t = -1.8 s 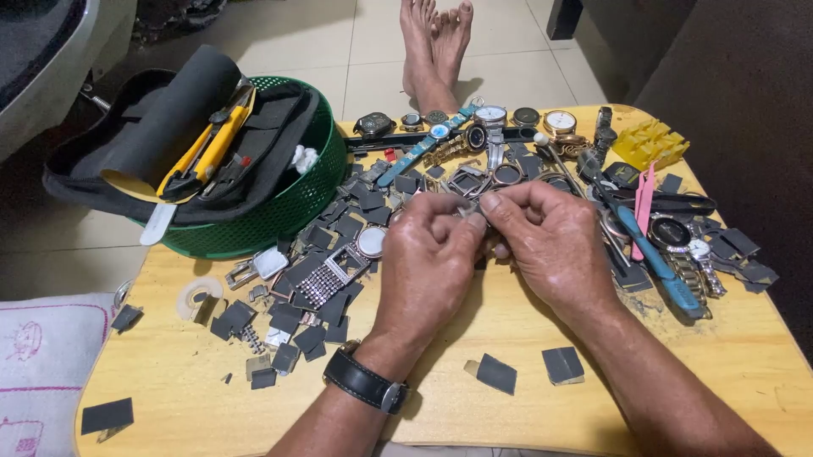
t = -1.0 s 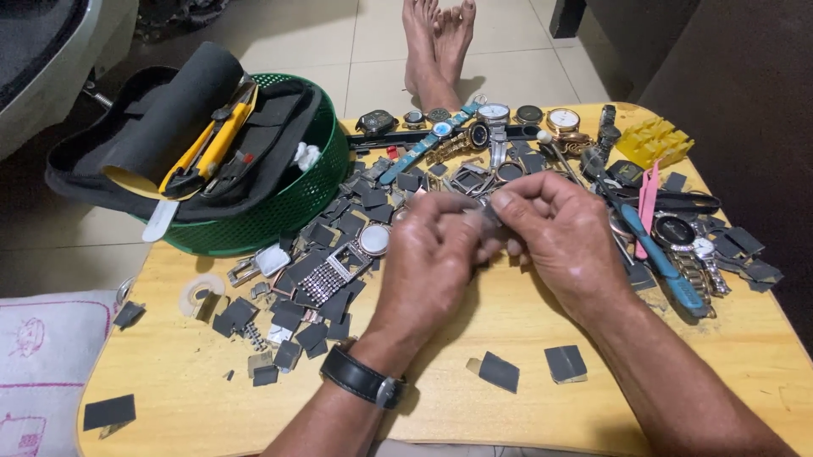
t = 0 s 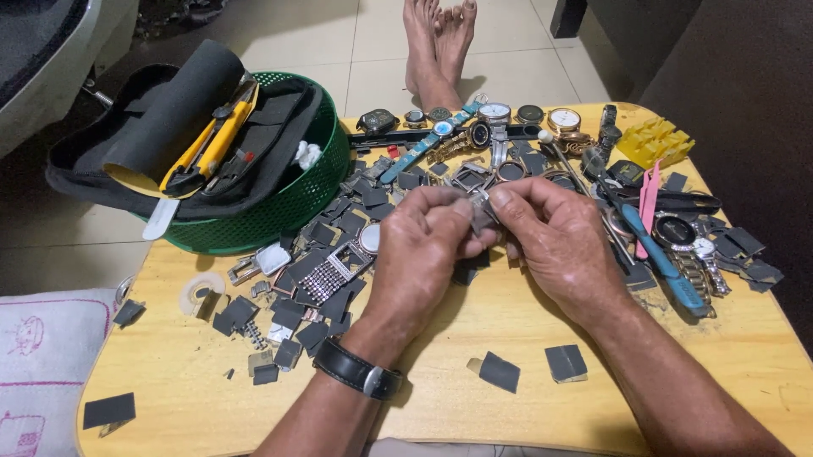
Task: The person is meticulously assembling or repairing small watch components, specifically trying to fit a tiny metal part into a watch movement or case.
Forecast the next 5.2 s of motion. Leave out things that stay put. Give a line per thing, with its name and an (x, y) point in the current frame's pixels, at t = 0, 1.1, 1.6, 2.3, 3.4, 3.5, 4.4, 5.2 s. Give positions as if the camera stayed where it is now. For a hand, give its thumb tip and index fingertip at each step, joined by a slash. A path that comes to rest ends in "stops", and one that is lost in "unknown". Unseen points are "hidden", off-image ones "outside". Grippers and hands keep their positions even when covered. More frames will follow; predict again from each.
small silver watch case: (479, 209) (489, 221) (486, 204) (486, 220) (477, 210) (478, 212) (503, 224) (488, 213)
small folded sandpaper piece: (489, 211) (497, 212) (495, 210) (493, 214) (493, 207) (489, 207) (506, 201) (497, 216)
left hand: (460, 209)/(462, 198) (467, 209)/(476, 199) (465, 202)/(464, 198) (467, 210)/(476, 208) (481, 221)/(476, 196) (479, 222)/(476, 196) (497, 233)/(484, 203) (478, 212)/(472, 198)
right hand: (496, 197)/(488, 201) (503, 191)/(505, 196) (503, 190)/(509, 190) (502, 194)/(506, 181) (497, 188)/(509, 189) (495, 191)/(508, 195) (513, 180)/(521, 175) (501, 194)/(511, 175)

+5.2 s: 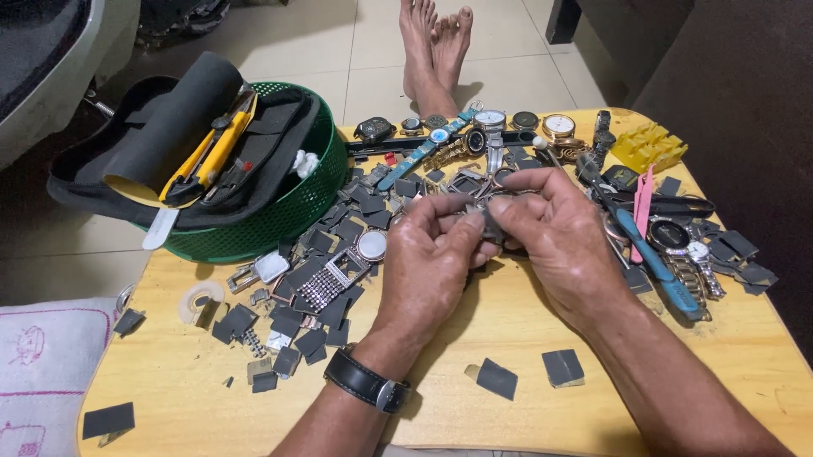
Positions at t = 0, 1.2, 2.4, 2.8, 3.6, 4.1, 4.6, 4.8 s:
small silver watch case: (483, 220) (469, 220) (481, 226) (474, 221) (468, 216) stops
small folded sandpaper piece: (492, 222) (484, 220) (484, 212) (480, 218) (483, 215) (481, 217) (482, 222) (475, 223)
left hand: (473, 219)/(467, 205) (455, 214)/(457, 196) (465, 219)/(466, 203) (459, 215)/(462, 198) (452, 207)/(454, 193) stops
right hand: (495, 200)/(506, 181) (484, 203)/(490, 219) (495, 194)/(494, 217) (489, 202)/(486, 224) (490, 205)/(487, 224) (490, 204)/(482, 227) (486, 203)/(482, 230) (479, 207)/(480, 228)

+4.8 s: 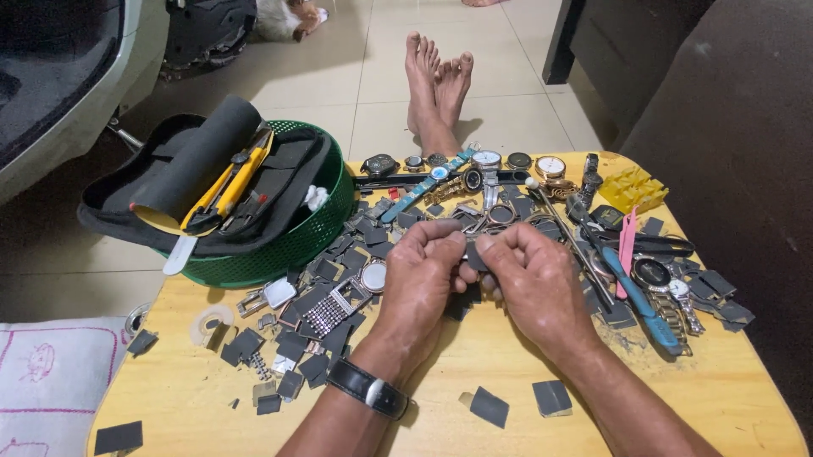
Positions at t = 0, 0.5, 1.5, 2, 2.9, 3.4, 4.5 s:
small silver watch case: (467, 251) (485, 257) (480, 258) (480, 253) (477, 253) (479, 251) (483, 249)
small folded sandpaper piece: (476, 256) (488, 252) (488, 257) (491, 254) (484, 257) (487, 255) (493, 250)
left hand: (460, 240)/(460, 228) (470, 248)/(475, 234) (473, 249)/(470, 239) (467, 249)/(471, 238) (465, 250)/(469, 229) (468, 252)/(473, 231) (471, 253)/(476, 230)
right hand: (480, 242)/(482, 261) (489, 237)/(494, 256) (493, 241)/(497, 232) (499, 237)/(500, 236) (492, 243)/(491, 240) (496, 240)/(497, 237) (499, 236)/(500, 236)

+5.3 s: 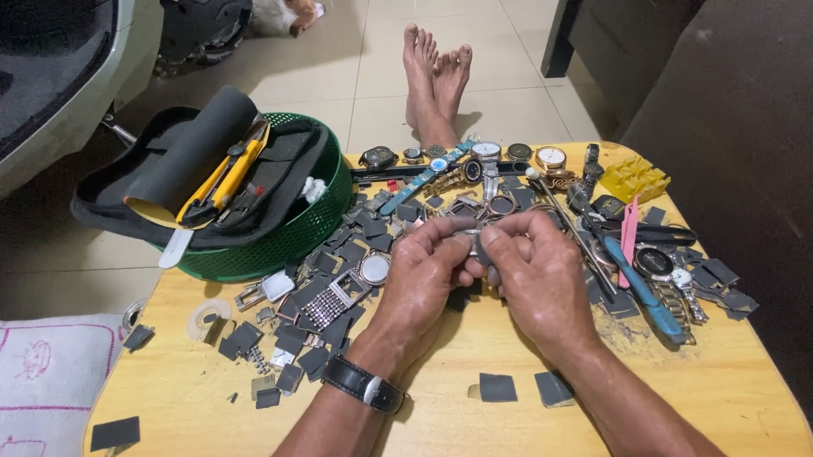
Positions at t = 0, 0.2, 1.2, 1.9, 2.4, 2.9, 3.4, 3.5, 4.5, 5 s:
right hand: (488, 234)/(490, 231) (496, 228)/(497, 224) (490, 228)/(493, 225) (480, 235)/(484, 234) (493, 231)/(500, 231) (484, 234)/(487, 232) (498, 225)/(504, 222) (491, 231)/(496, 226) (495, 230)/(494, 230) (496, 231)/(498, 218)

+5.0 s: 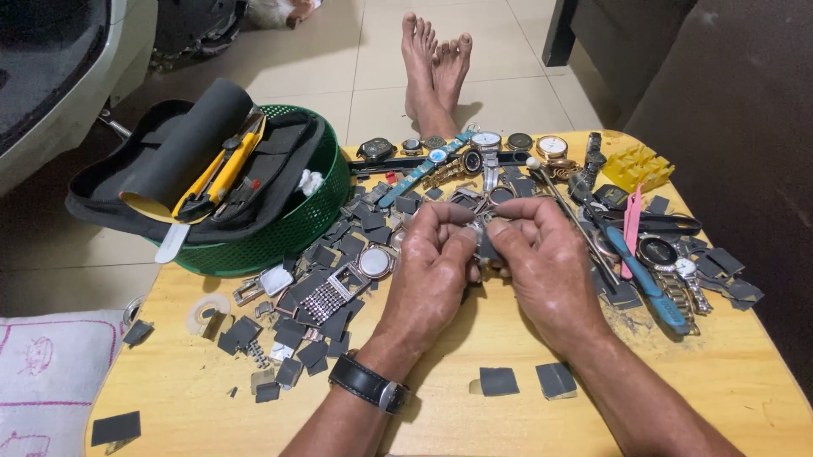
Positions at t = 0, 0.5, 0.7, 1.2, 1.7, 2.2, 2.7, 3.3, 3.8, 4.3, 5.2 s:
right hand: (497, 223)/(499, 211) (499, 220)/(507, 209) (493, 220)/(500, 209) (486, 220)/(491, 217) (499, 217)/(502, 208) (489, 221)/(492, 213) (495, 221)/(496, 217) (497, 226)/(504, 212) (480, 229)/(492, 208) (507, 218)/(519, 205) (491, 221)/(500, 208)

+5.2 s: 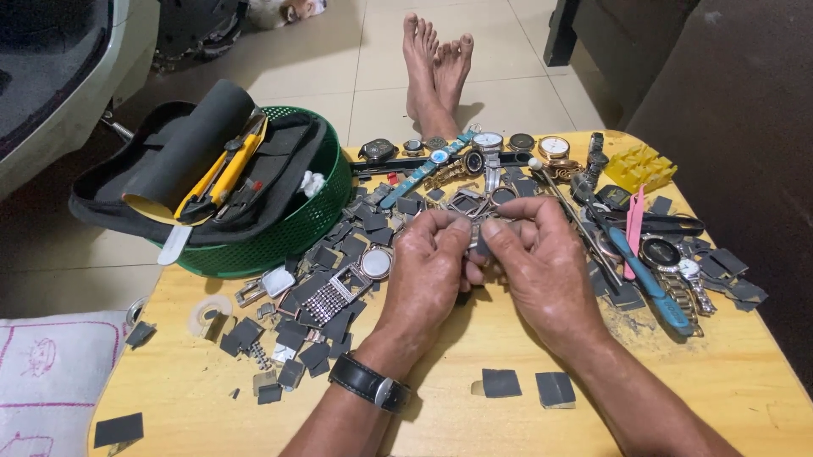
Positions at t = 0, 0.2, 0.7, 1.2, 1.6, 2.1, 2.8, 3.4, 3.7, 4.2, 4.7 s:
small silver watch case: (475, 235) (477, 235) (478, 236) (487, 248) (488, 250) (487, 247) (488, 238) (474, 237) (487, 239) (485, 240) (491, 229)
small folded sandpaper piece: (484, 242) (486, 239) (484, 245) (488, 235) (489, 239) (490, 237) (495, 234) (484, 246) (494, 239) (493, 240) (501, 228)
left hand: (458, 224)/(471, 228) (461, 223)/(474, 228) (461, 228)/(473, 222) (465, 235)/(477, 221) (465, 237)/(476, 218) (467, 234)/(478, 226) (475, 234)/(477, 229) (458, 230)/(459, 225) (472, 230)/(471, 225) (466, 228)/(463, 219) (490, 229)/(468, 215)
right hand: (492, 221)/(500, 207) (493, 221)/(503, 209) (490, 229)/(499, 213) (489, 221)/(502, 207) (483, 220)/(495, 211) (492, 217)/(503, 204) (497, 219)/(507, 211) (479, 227)/(496, 208) (501, 218)/(511, 208) (498, 221)/(510, 209) (507, 211)/(522, 207)

